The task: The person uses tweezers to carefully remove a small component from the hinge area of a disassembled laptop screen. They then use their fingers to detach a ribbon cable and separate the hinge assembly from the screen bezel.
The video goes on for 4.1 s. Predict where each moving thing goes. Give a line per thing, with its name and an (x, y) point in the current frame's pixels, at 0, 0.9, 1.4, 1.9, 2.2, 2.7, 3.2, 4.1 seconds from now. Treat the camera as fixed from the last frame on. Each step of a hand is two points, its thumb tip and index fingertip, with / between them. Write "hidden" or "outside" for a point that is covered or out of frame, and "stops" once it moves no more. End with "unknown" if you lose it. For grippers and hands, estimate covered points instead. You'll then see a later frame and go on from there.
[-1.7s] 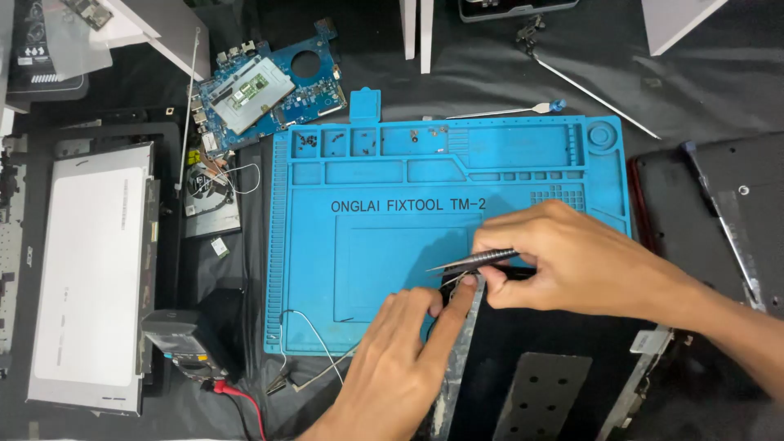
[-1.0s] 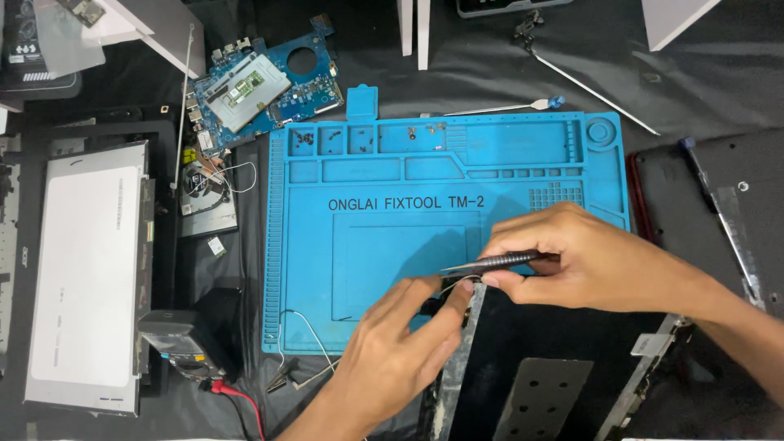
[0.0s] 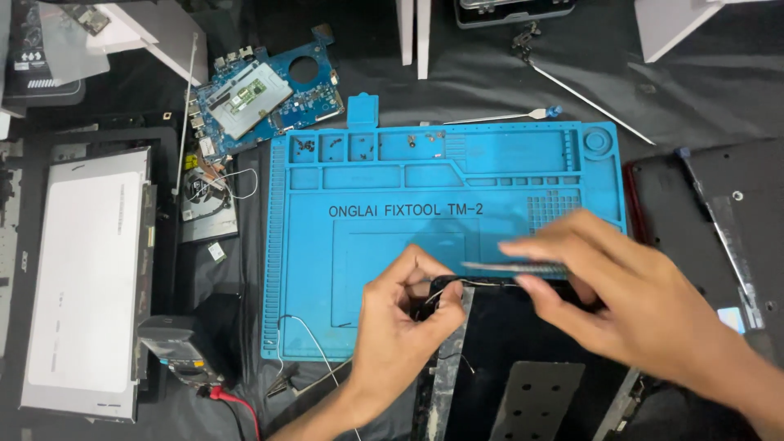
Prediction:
metal tweezers with black grip: (524, 267) (514, 302) (516, 304) (528, 348) (526, 347) (514, 324) (511, 314) (510, 311)
left hand: (461, 292)/(447, 292) (455, 297)/(444, 294) (454, 298)/(440, 294) (456, 304)/(443, 294) (454, 304)/(443, 296) (456, 303)/(445, 296) (452, 295)/(438, 266) (412, 312)/(420, 290)
right hand: (526, 296)/(510, 248) (554, 317)/(522, 290) (544, 319)/(521, 299) (502, 347)/(492, 298) (527, 322)/(484, 295) (516, 326)/(490, 295) (517, 310)/(484, 282) (512, 309)/(480, 282)

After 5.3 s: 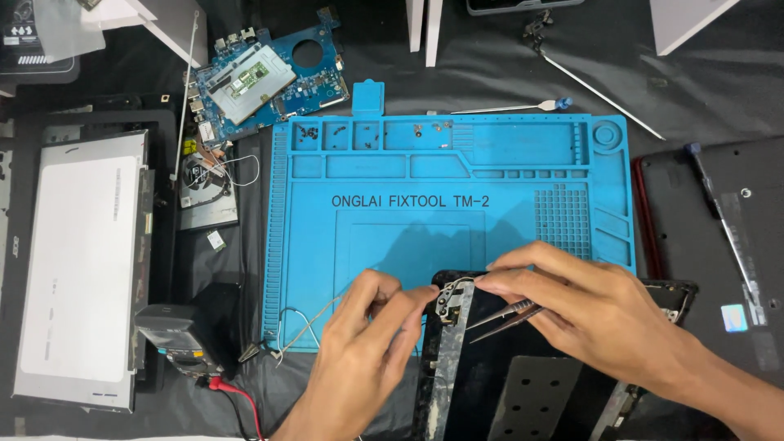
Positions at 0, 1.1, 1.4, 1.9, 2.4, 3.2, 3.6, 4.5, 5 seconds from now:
metal tweezers with black grip: (516, 312) (507, 258) (523, 249) (507, 359) (507, 368) (513, 344) (504, 337) (508, 338) (530, 280)
left hand: (417, 317)/(430, 289) (422, 319)/(436, 292) (422, 312)/(431, 289) (421, 307)/(427, 286) (416, 306)/(420, 291) (422, 333)/(416, 315) (420, 333)/(414, 301) (411, 304)/(397, 294) (432, 340)/(428, 320)
right hand: (524, 314)/(486, 282) (477, 284)/(468, 270) (495, 267)/(483, 240) (490, 316)/(438, 315) (492, 328)/(449, 311) (519, 318)/(469, 306) (480, 322)/(435, 324) (500, 324)/(476, 315) (531, 285)/(493, 244)

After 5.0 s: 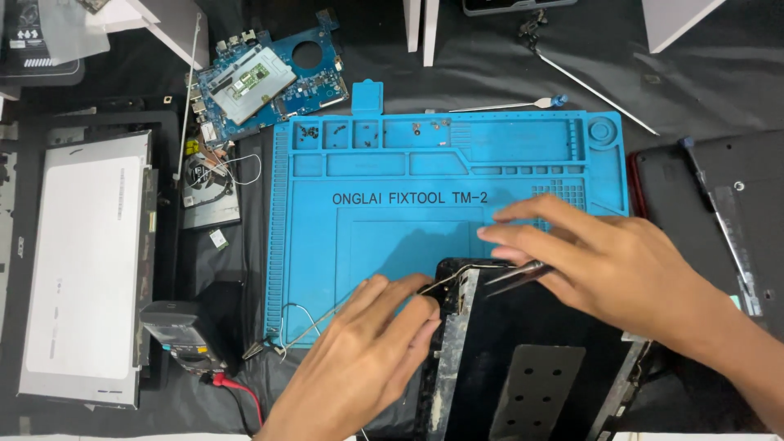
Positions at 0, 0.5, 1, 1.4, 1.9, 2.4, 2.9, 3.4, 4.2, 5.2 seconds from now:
metal tweezers with black grip: (527, 273) (537, 274) (510, 279) (516, 274) (518, 266) (517, 262) (515, 265) stops
thin antenna wire: (430, 288) (430, 293) (433, 301) (436, 298) (436, 289) (437, 290) (456, 281) stops
left hand: (431, 332)/(426, 312) (444, 337)/(433, 316) (453, 352)/(440, 332) (455, 339)/(446, 311) (457, 324)/(451, 294) (412, 338)/(445, 289) (440, 323)/(455, 279) (439, 322)/(451, 279) (432, 308)/(447, 273) (448, 312)/(446, 278)
right hand: (528, 278)/(490, 237) (502, 290)/(492, 262) (469, 306)/(514, 267) (494, 304)/(505, 263) (491, 298)/(503, 265) (491, 293)/(503, 261) (488, 296)/(499, 263) (490, 296)/(497, 262) (489, 302)/(500, 271) (489, 304)/(500, 273)

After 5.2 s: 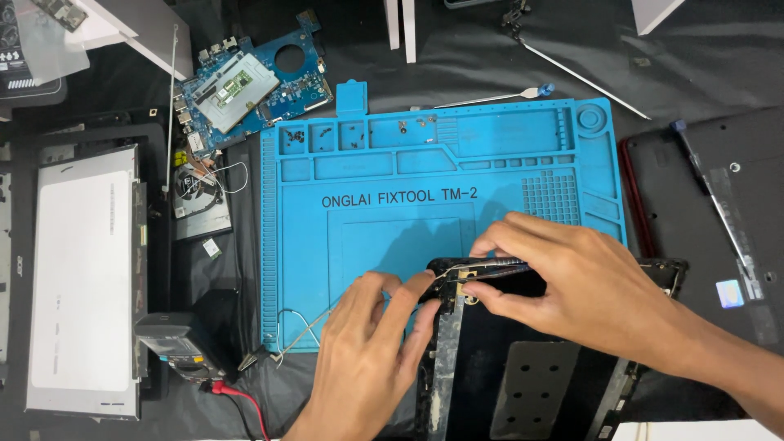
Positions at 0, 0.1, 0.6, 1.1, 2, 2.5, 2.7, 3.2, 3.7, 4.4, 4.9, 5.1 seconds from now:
thin antenna wire: (436, 278) (438, 277) (438, 276) (436, 279) (422, 283) (421, 283) (421, 283) (448, 277) (454, 279) (452, 287) (441, 288) (442, 288)
left hand: (433, 310)/(428, 275) (437, 313)/(429, 276) (434, 312)/(427, 275) (435, 314)/(432, 274) (412, 328)/(422, 299) (397, 334)/(415, 289) (400, 335)/(419, 291) (441, 316)/(443, 277) (421, 332)/(447, 276) (439, 328)/(447, 288) (444, 276)/(449, 258) (444, 279)/(448, 259)
right hand: (475, 299)/(486, 267) (469, 299)/(482, 266) (474, 299)/(483, 265) (487, 303)/(470, 258) (464, 295)/(489, 250) (465, 293)/(487, 248) (465, 293)/(488, 252) (465, 291)/(485, 247) (467, 296)/(487, 252) (464, 286)/(486, 246) stops

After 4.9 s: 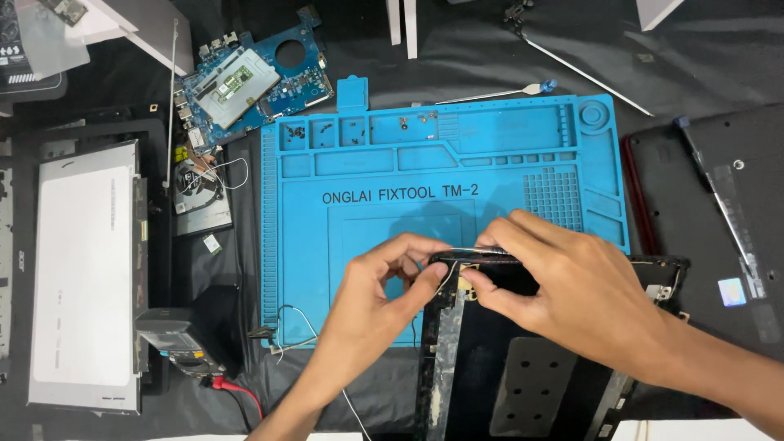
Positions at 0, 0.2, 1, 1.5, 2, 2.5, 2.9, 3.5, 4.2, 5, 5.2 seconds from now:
thin antenna wire: (442, 287) (444, 287) (452, 285) (447, 285) (450, 286) (442, 295) (439, 302) (448, 306) (452, 309) (444, 314) (444, 314)
left hand: (445, 275)/(451, 256) (446, 278)/(450, 257) (457, 279)/(450, 277) (450, 272)/(441, 283) (456, 286)/(451, 273) (428, 307)/(428, 254) (428, 322)/(425, 305) (445, 317)/(447, 296) (451, 323)/(458, 296) (445, 323)/(443, 306) (445, 323)/(445, 305)

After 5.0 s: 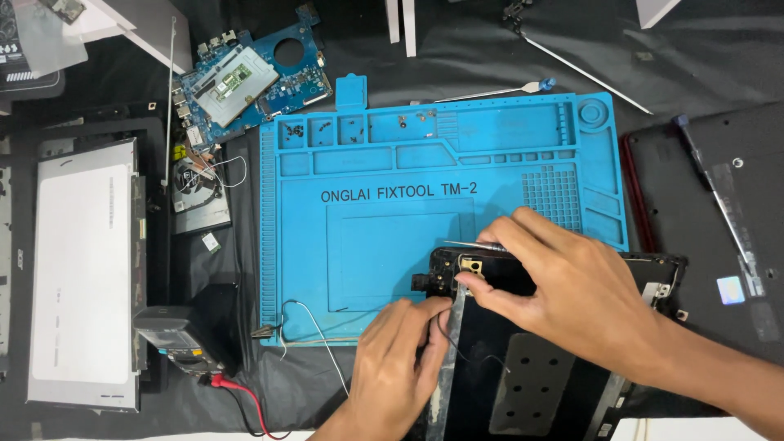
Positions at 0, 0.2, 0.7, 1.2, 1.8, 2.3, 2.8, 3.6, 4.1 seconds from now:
thin antenna wire: (442, 312) (442, 312) (446, 305) (451, 300) (453, 289) (457, 283) (458, 277) stops
left hand: (443, 322)/(442, 305) (444, 321)/(444, 303) (429, 352)/(446, 296) (454, 284)/(453, 273) (451, 283)/(449, 276) (452, 280)/(443, 262) (454, 283)/(457, 260) stops
right hand: (468, 287)/(488, 244) (467, 287)/(488, 243) (469, 285)/(490, 243) (471, 292)/(492, 248) (470, 293)/(489, 257) (474, 288)/(492, 252) (485, 276)/(490, 248) (473, 275)/(493, 247) (483, 272)/(490, 248)

